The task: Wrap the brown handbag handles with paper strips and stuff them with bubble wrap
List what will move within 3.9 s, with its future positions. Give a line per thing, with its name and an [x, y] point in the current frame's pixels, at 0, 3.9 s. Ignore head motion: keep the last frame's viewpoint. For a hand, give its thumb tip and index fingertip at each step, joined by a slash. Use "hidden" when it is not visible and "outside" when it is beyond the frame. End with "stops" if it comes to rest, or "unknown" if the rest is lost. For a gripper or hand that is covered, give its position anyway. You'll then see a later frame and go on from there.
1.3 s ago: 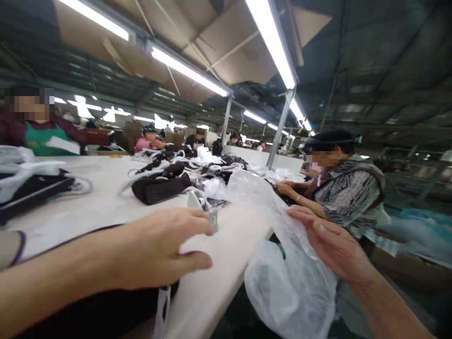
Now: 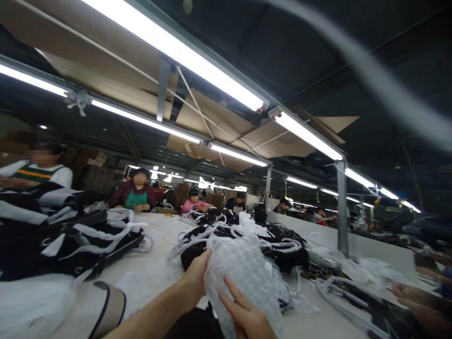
dark brown handbag: [189, 326] outside
bubble wrap sheet: [244, 281] outside
left hand: [216, 244]/[229, 258] outside
right hand: [234, 322]/[215, 295] outside

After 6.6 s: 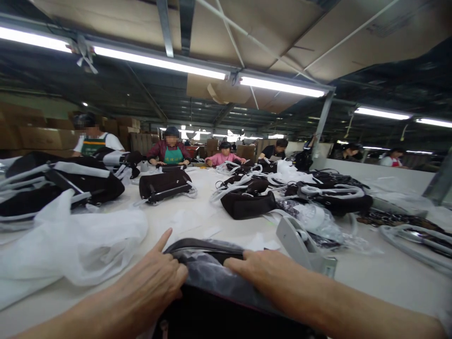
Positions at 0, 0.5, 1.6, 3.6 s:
dark brown handbag: [226, 311] [218, 319] [223, 306] [181, 289]
bubble wrap sheet: [220, 281] [233, 304] [236, 285] hidden
left hand: [178, 285]/[178, 292] [196, 305]/[214, 285] [200, 304]/[213, 293] [112, 306]/[135, 279]
right hand: [262, 298]/[230, 283] [275, 335]/[231, 298] [271, 293]/[265, 299] unknown

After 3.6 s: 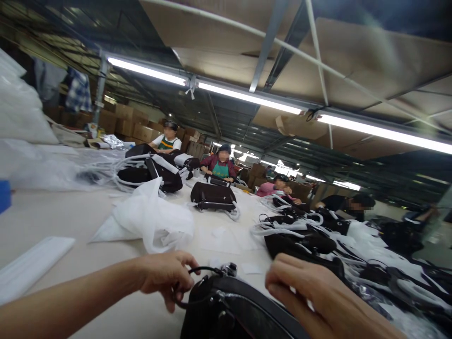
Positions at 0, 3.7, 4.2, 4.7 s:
dark brown handbag: [237, 313] outside [271, 332] [281, 329]

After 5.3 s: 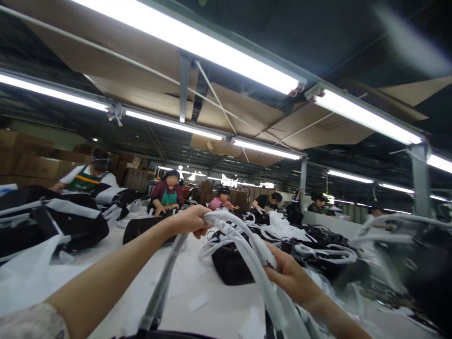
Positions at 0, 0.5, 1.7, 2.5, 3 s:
dark brown handbag: [187, 334] outside hidden hidden hidden
white paper strip: [267, 259] [220, 277] [231, 220] [233, 222] [229, 226]
left hand: [209, 226]/[210, 225] [211, 237]/[206, 225] [229, 217]/[227, 222] [227, 220]/[228, 227] [227, 214]/[228, 223]
right hand: [258, 262]/[256, 256] [206, 256]/[215, 264] [228, 218]/[230, 230] [229, 220]/[236, 220] [228, 213]/[230, 219]

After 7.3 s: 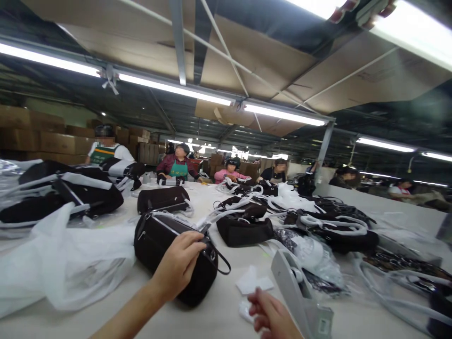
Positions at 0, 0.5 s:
right hand: [242, 274]/[239, 292] [232, 253]/[232, 251]

